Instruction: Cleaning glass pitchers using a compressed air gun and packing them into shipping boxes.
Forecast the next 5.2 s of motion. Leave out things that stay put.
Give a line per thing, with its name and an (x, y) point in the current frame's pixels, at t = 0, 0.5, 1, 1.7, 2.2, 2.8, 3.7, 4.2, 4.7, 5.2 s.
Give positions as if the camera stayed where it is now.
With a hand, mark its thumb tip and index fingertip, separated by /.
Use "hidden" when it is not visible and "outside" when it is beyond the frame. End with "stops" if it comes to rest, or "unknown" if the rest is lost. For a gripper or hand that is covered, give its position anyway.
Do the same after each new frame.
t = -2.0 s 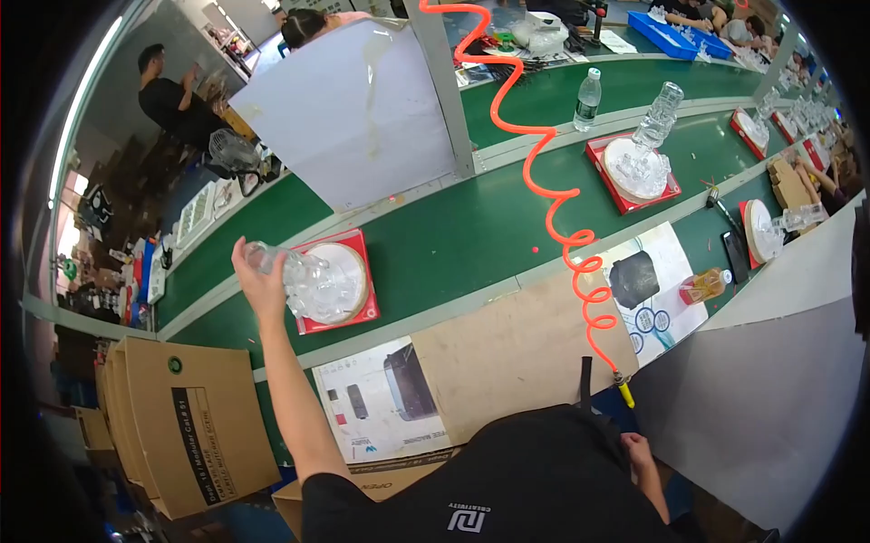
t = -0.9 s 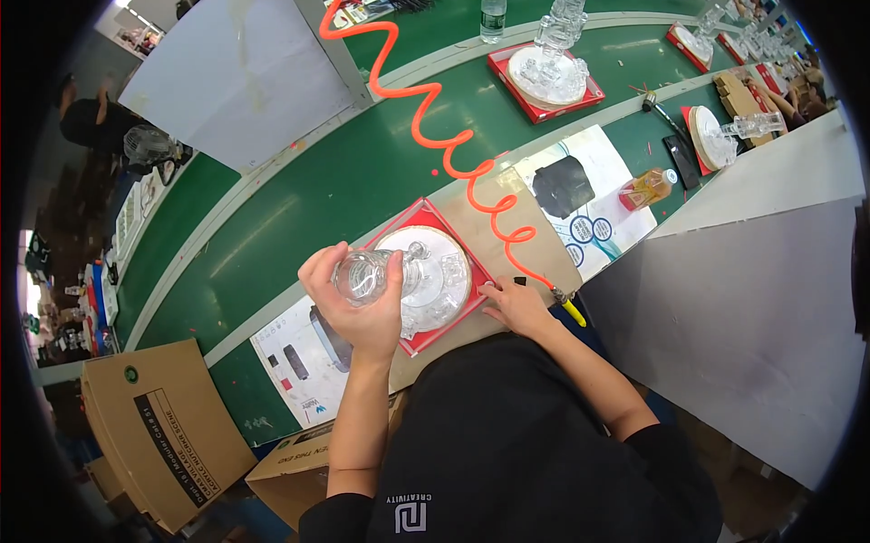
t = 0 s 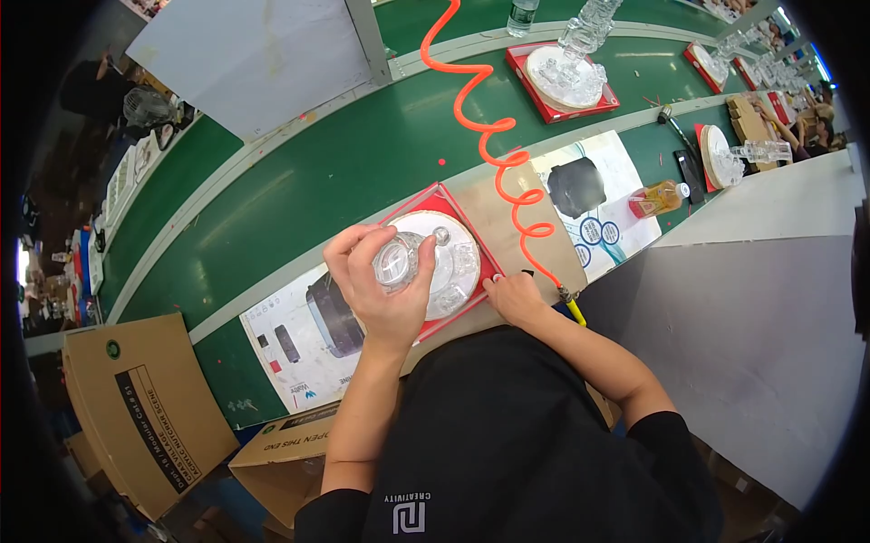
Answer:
right hand: (493, 296)/(496, 290) (491, 294)/(492, 290) (493, 262)/(498, 256) (499, 292)/(495, 293) (493, 309)/(489, 308) (496, 301)/(500, 296) (493, 195)/(495, 193) (500, 307)/(498, 306) (493, 309)/(490, 309) (520, 285)/(517, 283)

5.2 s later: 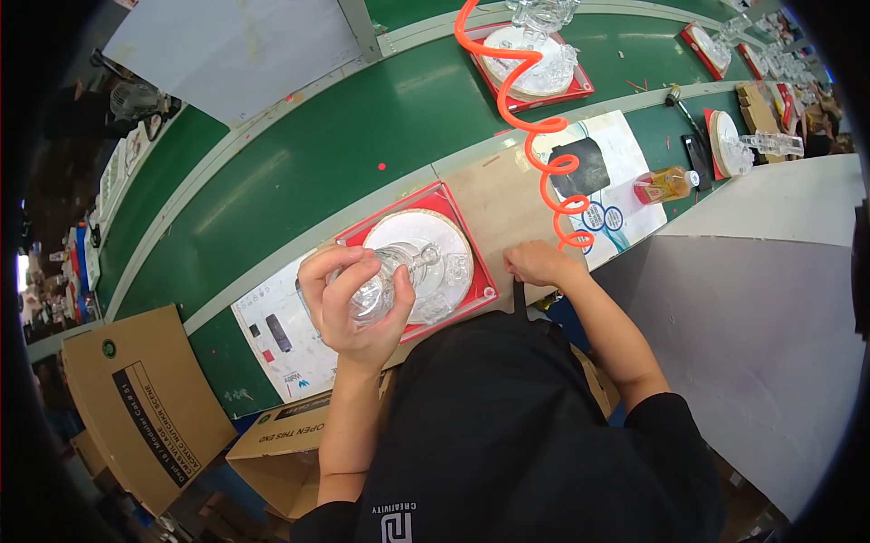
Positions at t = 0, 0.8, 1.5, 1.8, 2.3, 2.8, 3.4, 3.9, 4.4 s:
right hand: (517, 271)/(514, 269) (483, 291)/(485, 288) (481, 271)/(488, 261) (480, 294)/(486, 283) (487, 273)/(496, 274) (474, 236)/(484, 217) (468, 235)/(476, 234) (473, 238)/(479, 236) (487, 233)/(492, 235)

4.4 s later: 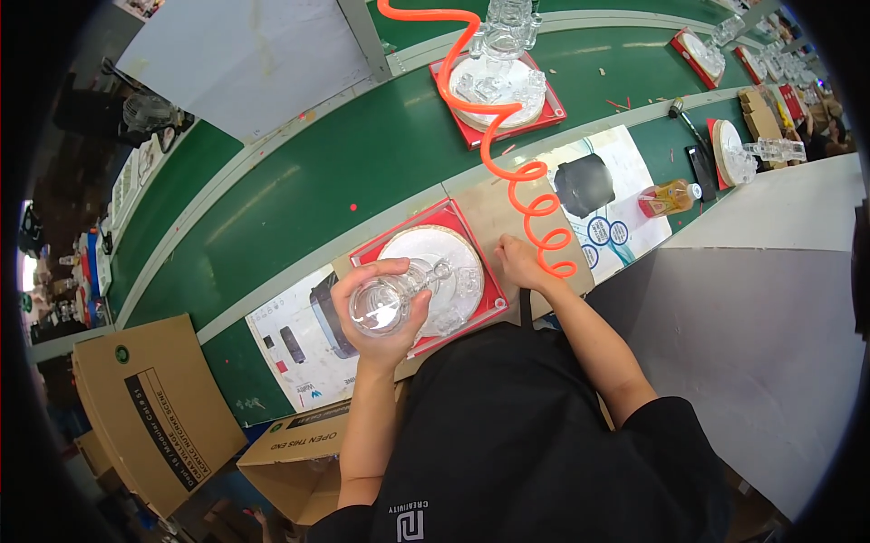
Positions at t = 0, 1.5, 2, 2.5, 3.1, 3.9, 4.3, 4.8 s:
clear nutcracker figure on red square base: hidden (412, 284) (414, 286) (416, 288) (414, 284) (408, 295) (454, 271) (444, 265)
right hand: (496, 249)/(501, 251) (488, 252)/(491, 252) (499, 273)/(501, 279) (402, 187)/(405, 161) (431, 238)/(453, 198) (525, 322)/(533, 323) (536, 319)/(553, 294) (537, 330)/(542, 316)

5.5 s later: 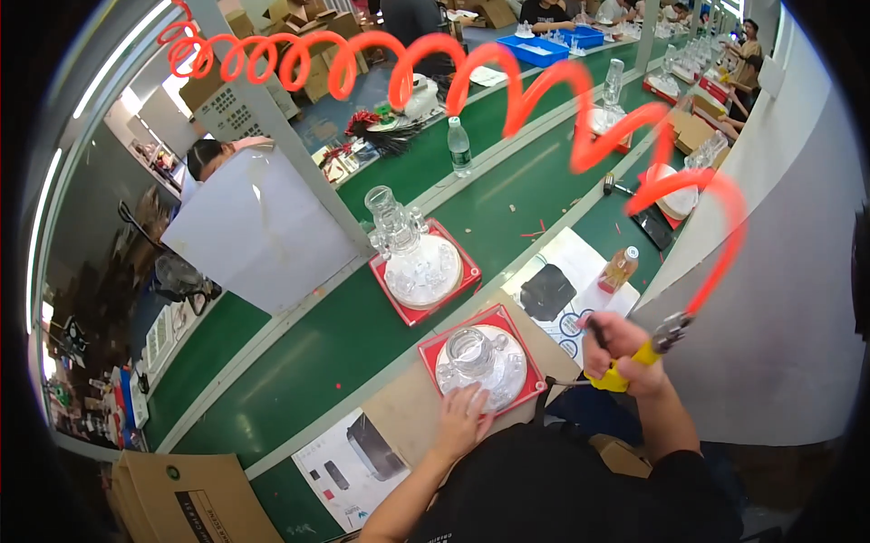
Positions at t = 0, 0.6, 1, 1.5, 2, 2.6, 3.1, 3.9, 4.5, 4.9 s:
yellow air gun on orange coiled hose: (623, 372) (594, 376) (607, 375) (571, 387) (554, 384) (548, 393) (577, 366) (556, 356) (544, 385) (567, 377)
left hand: (489, 413)/(485, 391) (483, 367)/(451, 335) (486, 368)/(456, 332) (466, 388)/(453, 365) stops
right hand: (617, 370)/(577, 321) (562, 360)/(533, 289) (590, 364)/(558, 293) (557, 375)/(540, 329) (536, 369)/(527, 338) (530, 380)/(520, 356) (562, 344)/(557, 320) (545, 335)/(537, 309) (528, 373)/(516, 349) (552, 364)/(545, 339)

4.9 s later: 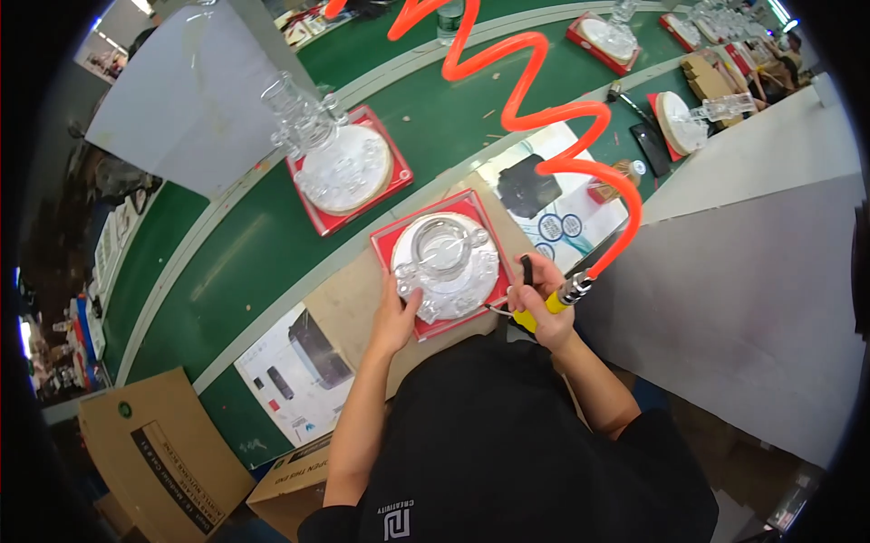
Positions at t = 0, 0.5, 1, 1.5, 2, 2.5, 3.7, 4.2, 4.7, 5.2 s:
clear nutcracker figure on red square base: (443, 261) (445, 259) (461, 271) (459, 272) (458, 268) (469, 257) outside outside outside (313, 516)
yellow air gun on orange coiled hose: (537, 312) (524, 223) (491, 185) (557, 269) (599, 276) (555, 292) hidden hidden hidden hidden
left hand: (420, 289)/(400, 266) (423, 292)/(404, 266) (436, 299)/(416, 277) (435, 299)/(414, 277) (434, 296)/(399, 252) (479, 264)/(431, 238) outside outside outside (318, 532)/(311, 523)
right hand: (521, 291)/(518, 256) (514, 197)/(519, 171) (479, 160)/(477, 141) (541, 246)/(539, 221) (578, 287)/(571, 263) (545, 302)/(548, 296) outside outside (199, 536)/(204, 533) (249, 489)/(247, 470)

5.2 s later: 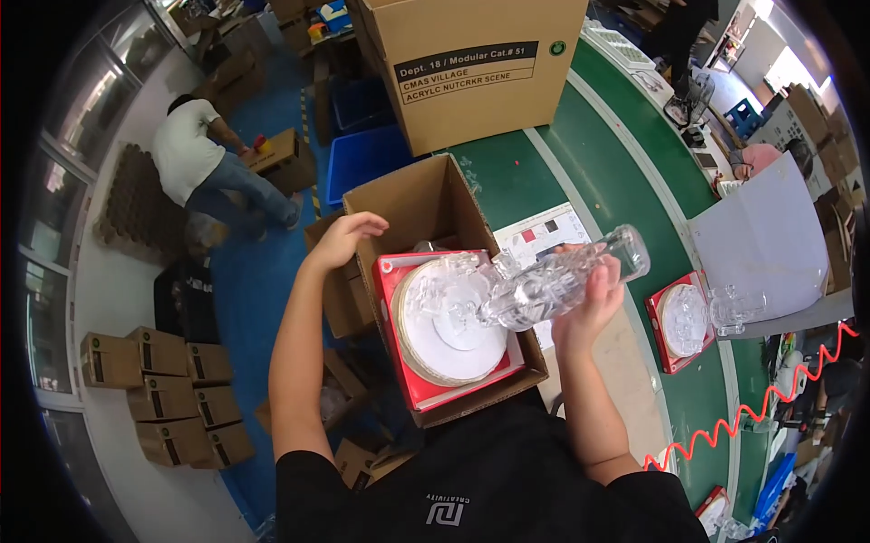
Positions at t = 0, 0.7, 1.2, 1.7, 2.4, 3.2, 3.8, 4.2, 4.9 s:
clear nutcracker figure on red square base: (500, 301) (436, 330) (431, 323) (438, 330) (429, 334) (431, 337) (440, 340) (447, 344) (447, 349)
clear nutcracker figure on red square base: (424, 248) (434, 259) (432, 262) (429, 268) (428, 271) stops
left hand: (369, 230)/(384, 225) (430, 277)/(435, 244) (422, 257)/(436, 239) (414, 245)/(429, 224) (413, 240)/(430, 221) (409, 244)/(426, 227) (408, 241)/(422, 225) (413, 265)/(427, 241) (408, 291)/(399, 251)
right hand: (601, 264)/(586, 249) (419, 314)/(445, 262) (414, 302)/(434, 259) (430, 318)/(450, 283) (417, 335)/(426, 301) (449, 351)/(438, 332) (462, 385)/(458, 364) (461, 369)/(461, 356) (499, 375)/(509, 332)

